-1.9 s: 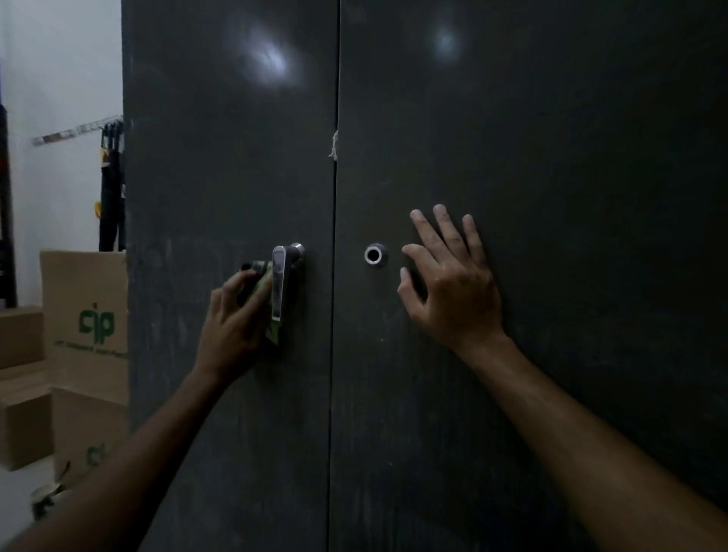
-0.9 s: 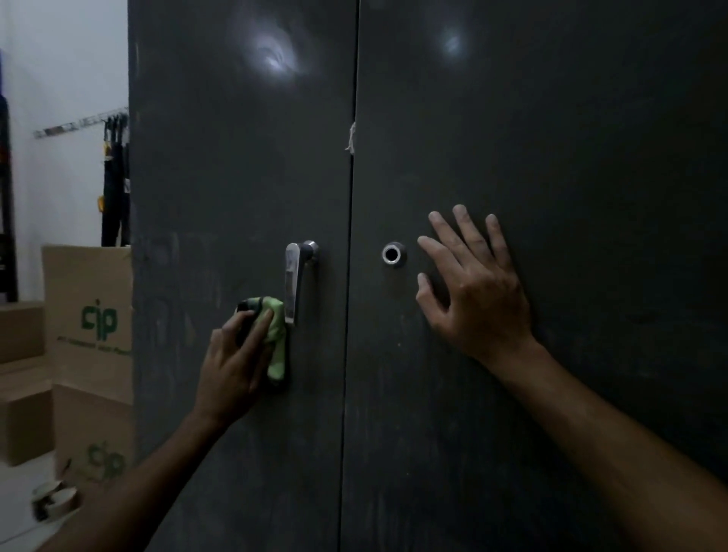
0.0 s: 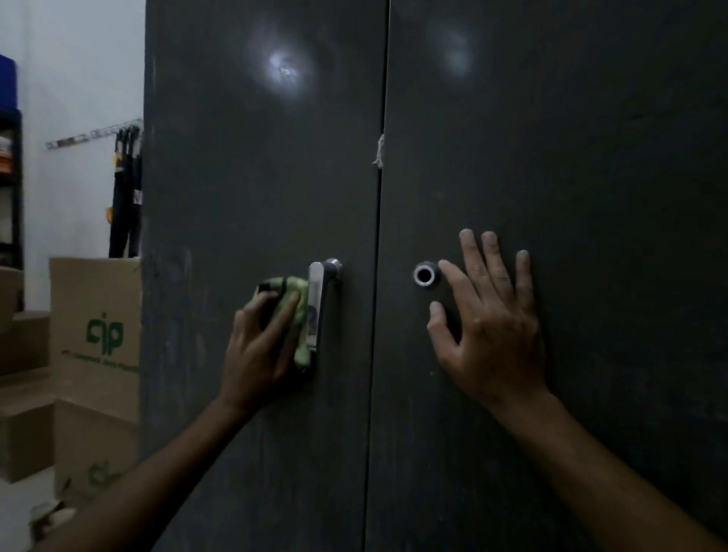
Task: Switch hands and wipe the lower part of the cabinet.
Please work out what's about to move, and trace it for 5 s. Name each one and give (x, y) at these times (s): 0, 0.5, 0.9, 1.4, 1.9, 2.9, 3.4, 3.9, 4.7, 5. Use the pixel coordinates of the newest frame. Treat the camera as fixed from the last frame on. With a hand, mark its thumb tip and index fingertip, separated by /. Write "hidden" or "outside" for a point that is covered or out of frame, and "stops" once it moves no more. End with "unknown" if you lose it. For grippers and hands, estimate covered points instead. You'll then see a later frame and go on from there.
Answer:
green and dark gray cloth: (290, 312) (254, 319) (227, 283) (199, 274) (183, 218) (190, 341) (159, 318) (148, 322) (239, 384) (155, 349)
left hand: (294, 326)/(294, 292) (259, 335)/(250, 302) (231, 293)/(215, 263) (202, 281)/(183, 255) (185, 226)/(168, 201) (190, 346)/(170, 322) (159, 321)/(136, 307) (145, 324)/(122, 312) (244, 395)/(229, 362) (150, 353)/(129, 346)
right hand: (442, 304)/(450, 260) (440, 303)/(450, 258) (432, 303)/(443, 257) (427, 304)/(442, 258) (426, 305)/(441, 259) (425, 305)/(442, 257) (425, 308)/(443, 258) (422, 309)/(446, 258) (401, 369)/(413, 311) (420, 415)/(425, 357)

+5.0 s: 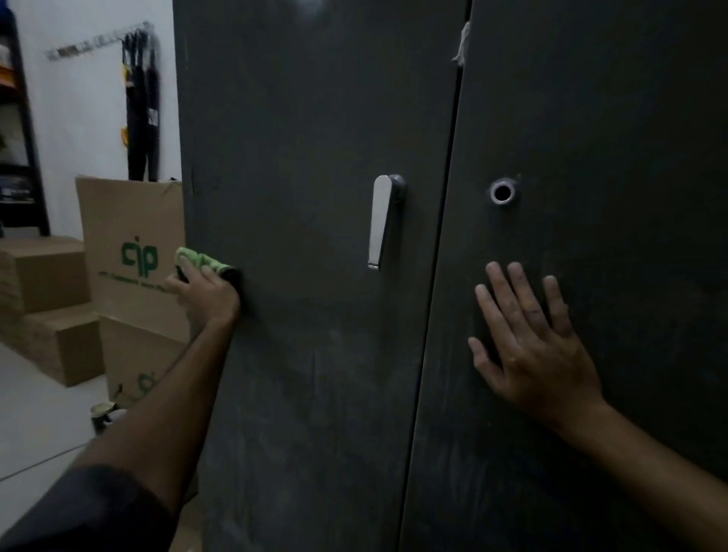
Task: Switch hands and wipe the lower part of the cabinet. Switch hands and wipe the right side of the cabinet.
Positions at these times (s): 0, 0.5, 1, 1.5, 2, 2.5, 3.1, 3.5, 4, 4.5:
green and dark gray cloth: (205, 266) (208, 284) (208, 271) (229, 276) (270, 283) (330, 316) (399, 375) (426, 321) (431, 300) (474, 335)
left hand: (202, 269)/(179, 262) (208, 285)/(184, 278) (206, 274)/(183, 268) (229, 280)/(202, 269) (273, 289)/(245, 269) (336, 326)/(312, 298) (401, 396)/(406, 361) (449, 344)/(413, 289) (405, 372)/(427, 288) (468, 287)/(479, 268)
right hand: (480, 334)/(492, 279) (476, 331)/(490, 278) (476, 329)/(489, 276) (477, 329)/(489, 277) (475, 331)/(488, 278) (475, 330)/(489, 279) (479, 333)/(485, 285) (471, 353)/(478, 303) (431, 339)/(424, 301) (506, 379)/(479, 340)

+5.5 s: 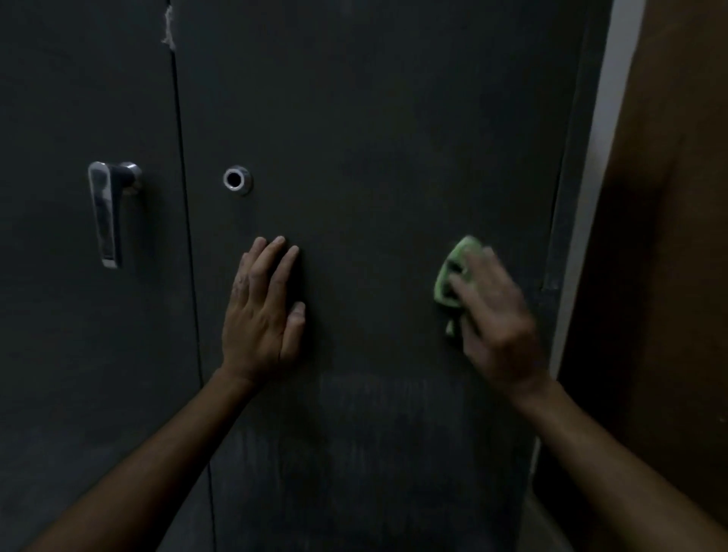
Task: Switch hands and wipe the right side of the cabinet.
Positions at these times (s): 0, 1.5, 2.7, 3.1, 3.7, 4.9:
green and dark gray cloth: (457, 277) (507, 159) (465, 428) (414, 443) (400, 375) (511, 450)
left hand: (299, 298)/(287, 246) (307, 297)/(288, 246) (307, 317)/(290, 267) (305, 389)/(290, 335) (305, 386)/(288, 335) (346, 460)/(334, 418)
right hand: (475, 305)/(457, 271) (506, 193)/(511, 140) (486, 447)/(455, 424) (426, 458)/(400, 441) (425, 394)/(395, 376) (508, 460)/(518, 435)

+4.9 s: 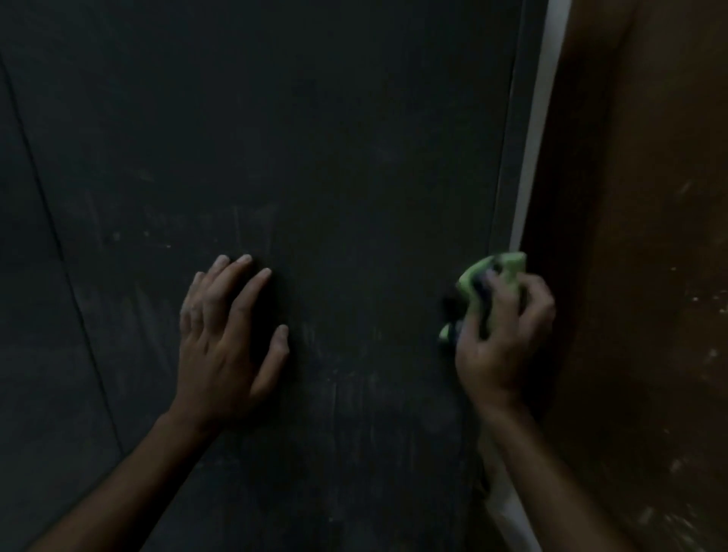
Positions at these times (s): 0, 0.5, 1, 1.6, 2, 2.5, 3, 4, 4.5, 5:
green and dark gray cloth: (478, 290) (501, 293) (344, 365) (452, 345) (451, 388) (439, 370) (382, 469) (310, 356) (299, 234) (228, 264)
left hand: (280, 319)/(259, 267) (288, 333)/(266, 278) (283, 334)/(266, 278) (279, 377)/(269, 316) (284, 384)/(274, 322) (289, 401)/(288, 344) (286, 407)/(287, 347) (212, 384)/(194, 312) (180, 351)/(163, 282) (177, 337)/(148, 268)
right hand: (474, 303)/(485, 270) (494, 293)/(516, 274) (350, 397)/(330, 367) (450, 373)/(442, 340) (461, 422)/(447, 371) (456, 412)/(444, 367) (398, 496)/(377, 469) (321, 380)/(307, 344) (310, 277)/(303, 229) (254, 288)/(227, 250)

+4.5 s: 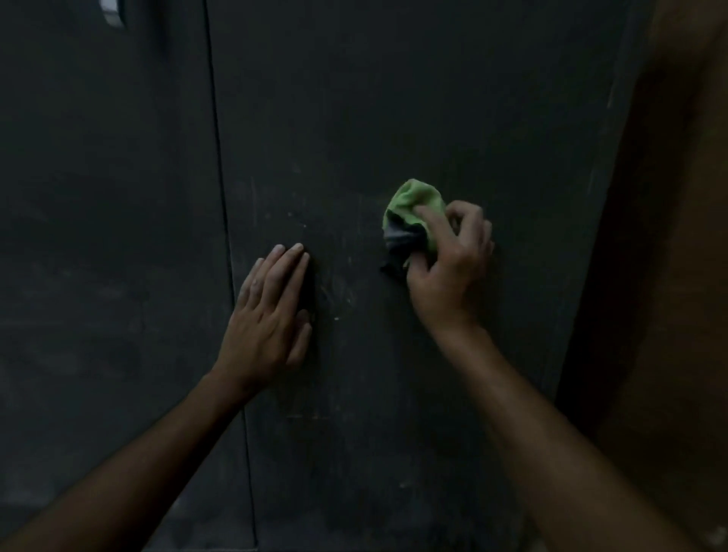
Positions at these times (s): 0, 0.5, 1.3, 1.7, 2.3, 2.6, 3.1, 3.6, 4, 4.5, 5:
green and dark gray cloth: (412, 221) (351, 242) (291, 140) (265, 126) (270, 385) (285, 292) (318, 394) (310, 433) (317, 283) (319, 269) (279, 385)
left hand: (306, 311)/(298, 255) (305, 300)/(289, 243) (248, 295)/(234, 243) (231, 299)/(214, 245) (232, 307)/(218, 251) (251, 341)/(245, 284) (258, 348)/(249, 289) (257, 347)/(247, 288) (250, 345)/(244, 286) (252, 343)/(244, 287) (226, 328)/(231, 282)
right hand: (419, 257)/(414, 217) (370, 264)/(353, 231) (311, 187)/(297, 144) (289, 177)/(273, 128) (295, 391)/(268, 377) (309, 320)/(286, 287) (344, 393)/(321, 381) (333, 446)/(309, 428) (350, 277)/(330, 253) (320, 281)/(323, 241) (281, 374)/(279, 360)

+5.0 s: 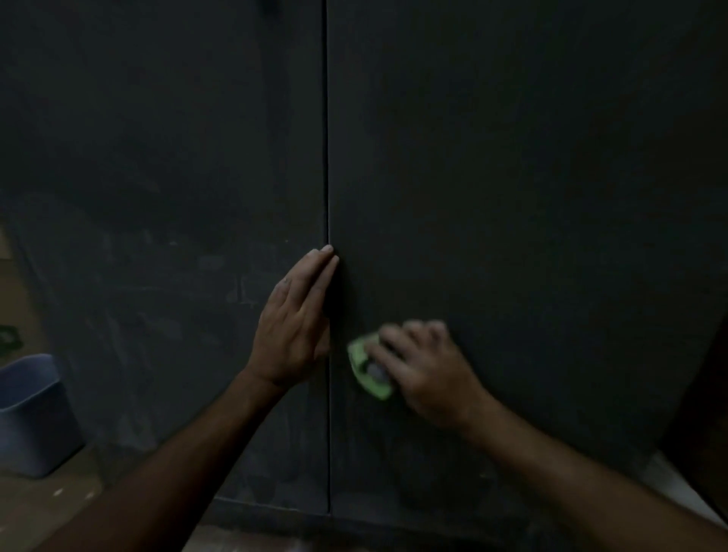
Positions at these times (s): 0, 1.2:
green and dark gray cloth: (373, 365) (406, 374)
left hand: (324, 304)/(327, 257) (361, 342)/(341, 286)
right hand: (378, 354)/(370, 340) (426, 375)/(407, 350)

